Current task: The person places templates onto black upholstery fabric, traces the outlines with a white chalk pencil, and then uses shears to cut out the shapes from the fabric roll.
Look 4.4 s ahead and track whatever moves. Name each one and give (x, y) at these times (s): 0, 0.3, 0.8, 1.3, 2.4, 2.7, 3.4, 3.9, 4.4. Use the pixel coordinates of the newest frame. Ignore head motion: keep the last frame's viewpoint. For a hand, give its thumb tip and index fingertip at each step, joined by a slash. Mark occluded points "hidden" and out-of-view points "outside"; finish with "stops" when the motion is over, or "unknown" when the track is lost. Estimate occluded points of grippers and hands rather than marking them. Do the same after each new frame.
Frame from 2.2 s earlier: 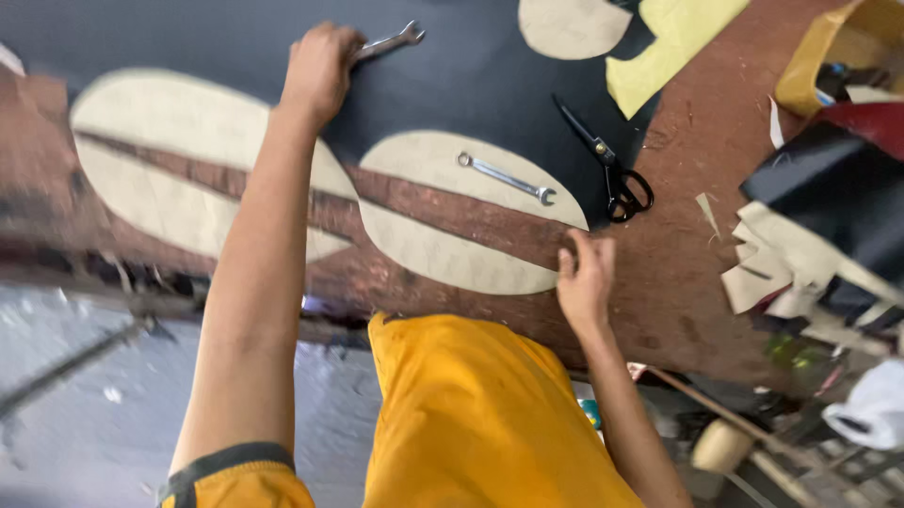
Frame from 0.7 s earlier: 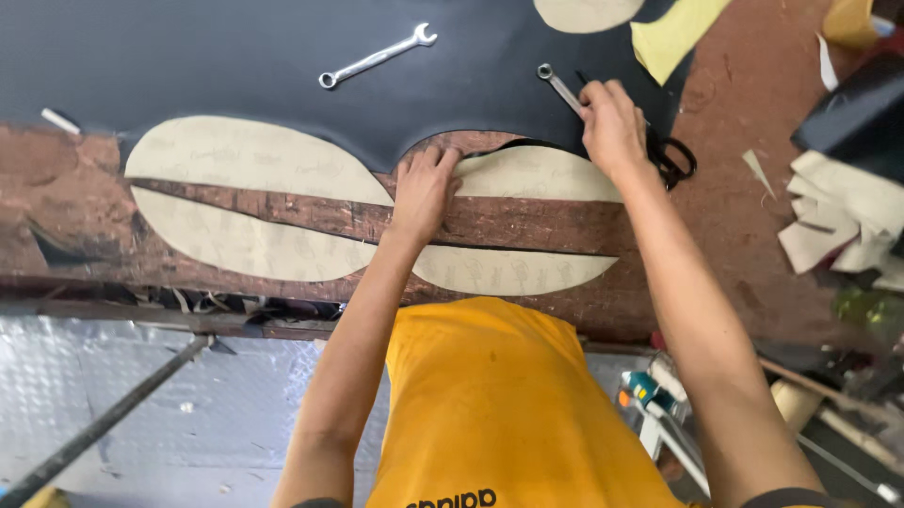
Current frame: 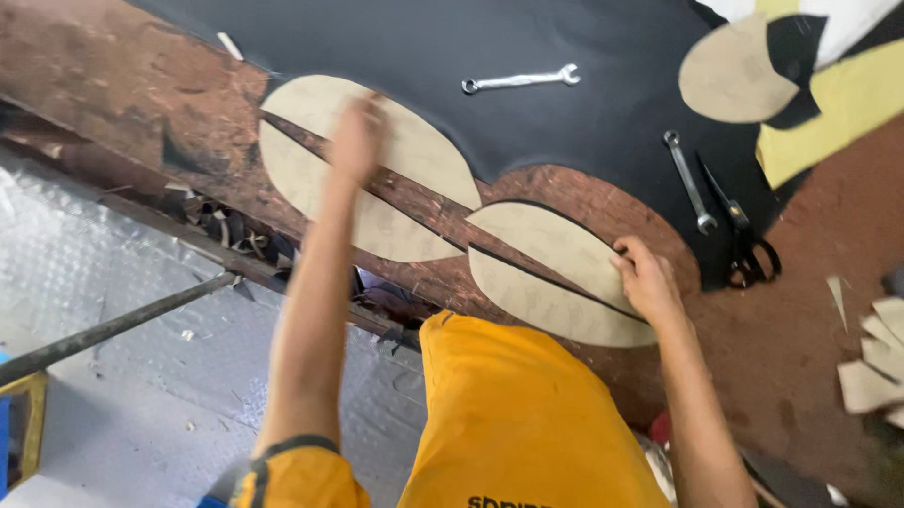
white chalk pencil: (230, 47) (230, 47) (205, 43) hidden (737, 291) (755, 258) (725, 268) (697, 300) (673, 312)
black and beige half-oval fabric pair marked F3: (551, 250) (541, 245) (547, 246) (579, 233) (579, 233) (579, 233) (580, 230) (583, 215) (602, 235)
left hand: (380, 116)/(373, 99) (239, 73)/(206, 59) (213, 63)/(199, 66) (521, 239)/(516, 233) (675, 325)/(669, 297) (544, 246)/(538, 229) (601, 253)/(601, 219) (627, 269)/(610, 233) (627, 296)/(626, 240)
right hand: (614, 261)/(617, 248) (610, 251)/(617, 237) (615, 263)/(622, 247) (567, 255)/(558, 232) (728, 268)/(721, 267) (757, 242)/(751, 245) (703, 264)/(694, 258) (677, 287)/(676, 275) (651, 296)/(651, 293)

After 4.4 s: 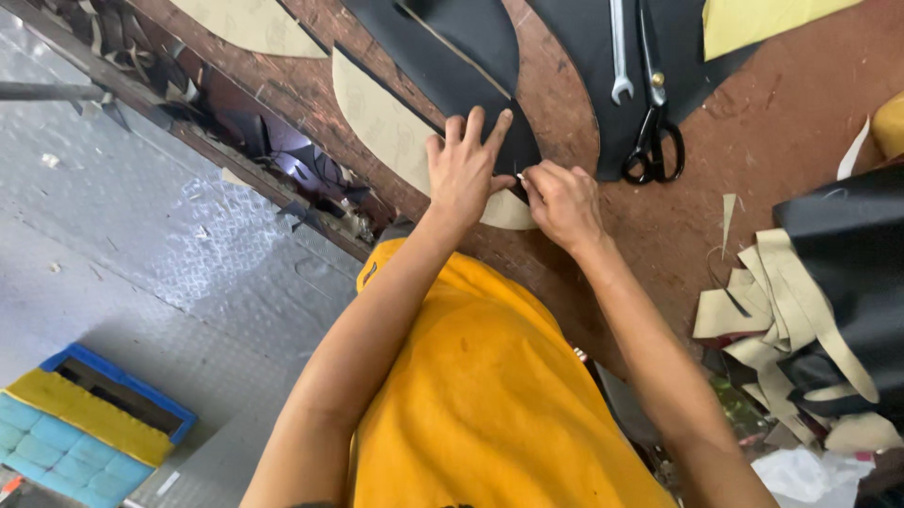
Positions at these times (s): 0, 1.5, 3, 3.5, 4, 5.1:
white chalk pencil: (523, 178) hidden hidden hidden (541, 237) hidden
black and beige half-oval fabric pair marked F2: (404, 141) (404, 141) (438, 149) (429, 150) (417, 148) (410, 153)
left hand: (506, 184)/(508, 109) (402, 161)/(367, 117) (437, 171)/(450, 145) (468, 202)/(477, 182) (493, 213)/(488, 178) (492, 229)/(497, 190)
right hand: (526, 181)/(527, 178) (552, 210)/(551, 198) (521, 207)/(529, 196) (549, 222)/(552, 208) (539, 216)/(536, 217) (502, 218)/(498, 215)

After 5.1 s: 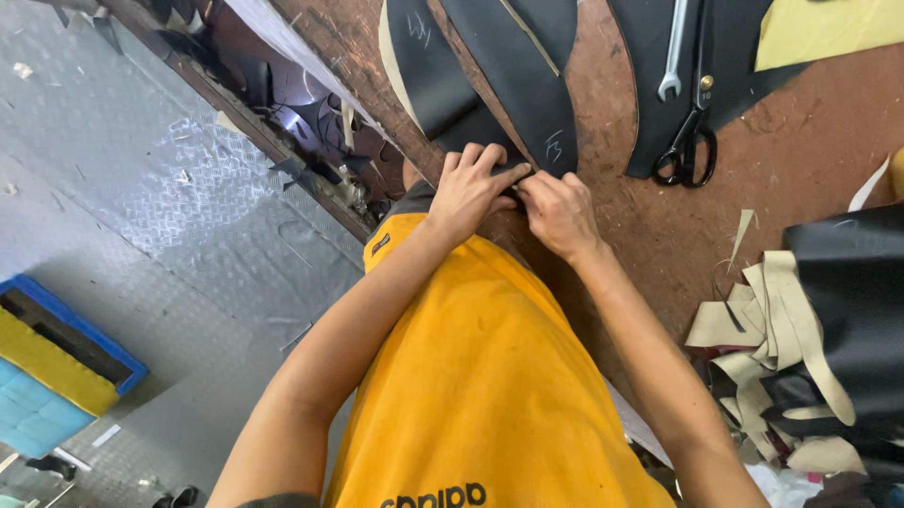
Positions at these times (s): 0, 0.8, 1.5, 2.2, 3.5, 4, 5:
white chalk pencil: hidden (573, 184) hidden hidden (500, 159) (496, 157) (512, 163)
left hand: (511, 205)/(526, 166) (509, 201)/(525, 162) (502, 208)/(525, 163) (505, 208)/(528, 163) (502, 181)/(495, 124) (495, 179)/(495, 122) (492, 187)/(486, 124)
right hand: (525, 194)/(523, 191) (572, 187)/(572, 183) (538, 233)/(519, 188) (536, 242)/(518, 196) (509, 163)/(507, 153) (504, 162)/(500, 157) (519, 167)/(517, 162)

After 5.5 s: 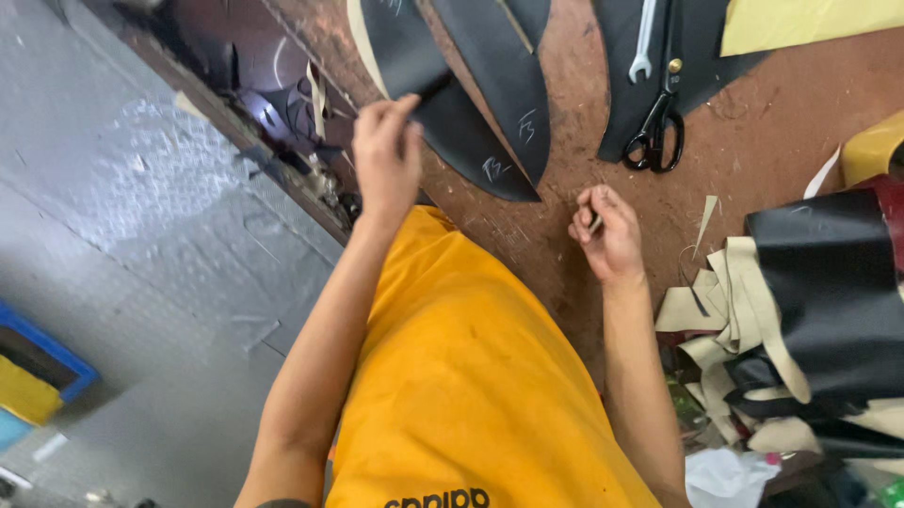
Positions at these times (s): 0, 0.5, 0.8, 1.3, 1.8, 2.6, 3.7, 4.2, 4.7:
white chalk pencil: (593, 222) (552, 232) (557, 216) (545, 201) (576, 217) (620, 226) (629, 270) (593, 201) (607, 190)
black and beige half-oval fabric pair marked F2: (438, 99) (438, 99) (438, 99) (438, 99) (438, 99) (471, 157) (508, 152) (480, 179) (458, 159)
left hand: (416, 129)/(413, 98) (510, 200)/(536, 186) (516, 198)/(547, 185) (518, 206)/(548, 184) (518, 201)/(550, 181) (444, 84)/(450, 19) (577, 190)/(576, 174) (489, 169)/(504, 147) (518, 83)/(547, 61)
right hand: (601, 190)/(587, 198) (545, 231)/(540, 221) (556, 207)/(556, 218) (552, 203)/(552, 198) (583, 218)/(583, 213) (616, 232)/(627, 216) (624, 275)/(636, 261) (549, 230)/(583, 198) (568, 195)/(587, 187)

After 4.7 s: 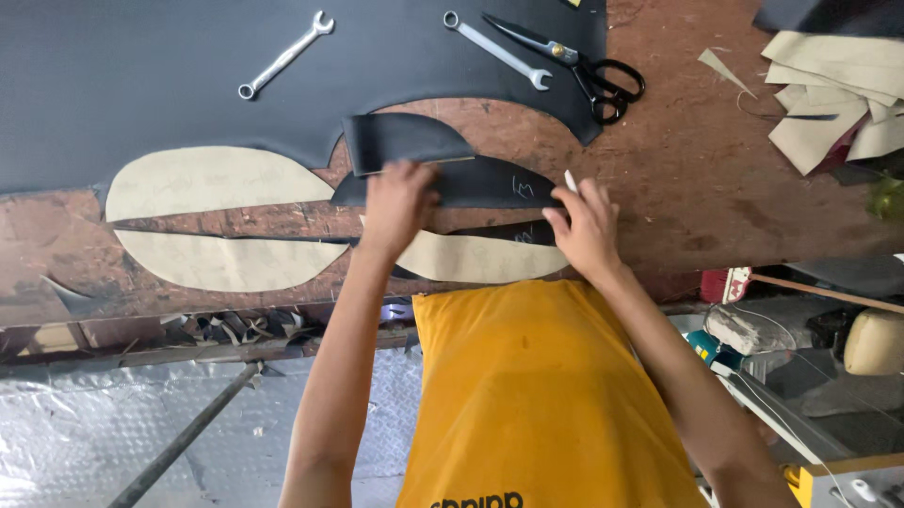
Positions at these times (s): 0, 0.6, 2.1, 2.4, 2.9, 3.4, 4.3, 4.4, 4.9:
white chalk pencil: (571, 182) (470, 123) (530, 146) (520, 162) (564, 203) (563, 212) (630, 131) (638, 122) hidden
black and beige half-oval fabric pair marked F3: (445, 175) (445, 170) (440, 177) (442, 181) (472, 245) (505, 253) hidden hidden hidden
left hand: (432, 199)/(434, 172) (441, 152)/(434, 140) (376, 184)/(349, 152) (376, 187)/(368, 173) (439, 255)/(447, 215) (493, 284)/(513, 216) (443, 240)/(441, 213) (376, 244)/(371, 216) (269, 274)/(258, 245)
right hand: (546, 213)/(554, 195) (458, 161)/(462, 145) (501, 199)/(517, 161) (507, 189)/(518, 170) (542, 237)/(551, 223) (545, 254)/(550, 226) (754, 85)/(767, 55) (634, 138)/(644, 90) (459, 236)/(450, 248)

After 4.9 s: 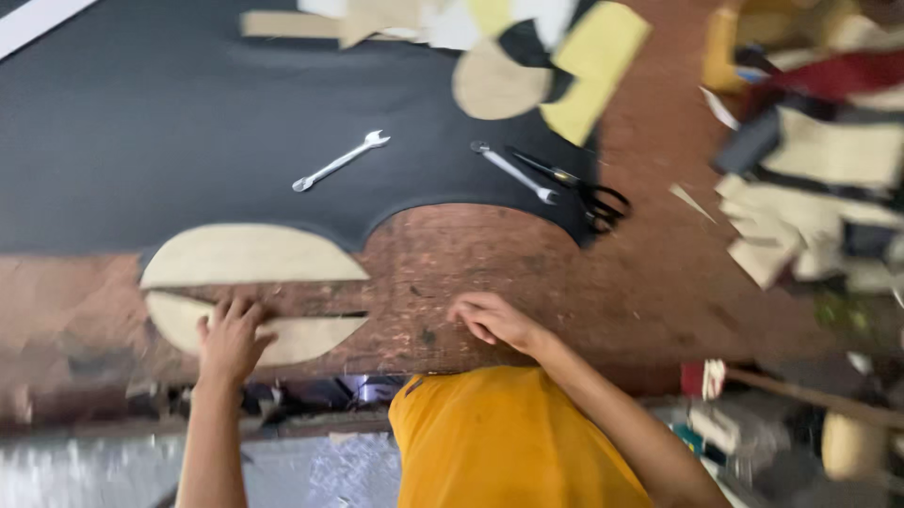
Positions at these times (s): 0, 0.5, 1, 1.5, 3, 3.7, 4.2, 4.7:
black tailor's shears: (573, 183) (573, 183) (573, 183) (573, 183) (573, 183) (545, 185) (543, 283) (524, 319)
black and beige half-oval fabric pair, unmarked: (257, 333) (367, 259) (402, 304) (375, 301) (390, 254) (369, 238) (452, 274) (459, 291)
left hand: (272, 338)/(265, 310) (356, 279)/(353, 262) (349, 295)/(327, 291) (423, 313)/(423, 269) (387, 287)/(391, 269) (456, 273)/(464, 257) (420, 238)/(419, 232) (442, 259)/(435, 248)
right hand: (464, 310)/(455, 321) (421, 378)/(398, 322) (487, 336)/(481, 320) (484, 318)/(487, 314) (602, 223)/(602, 206) (574, 221)/(577, 196) (567, 333)/(545, 321) (568, 369)/(530, 337)

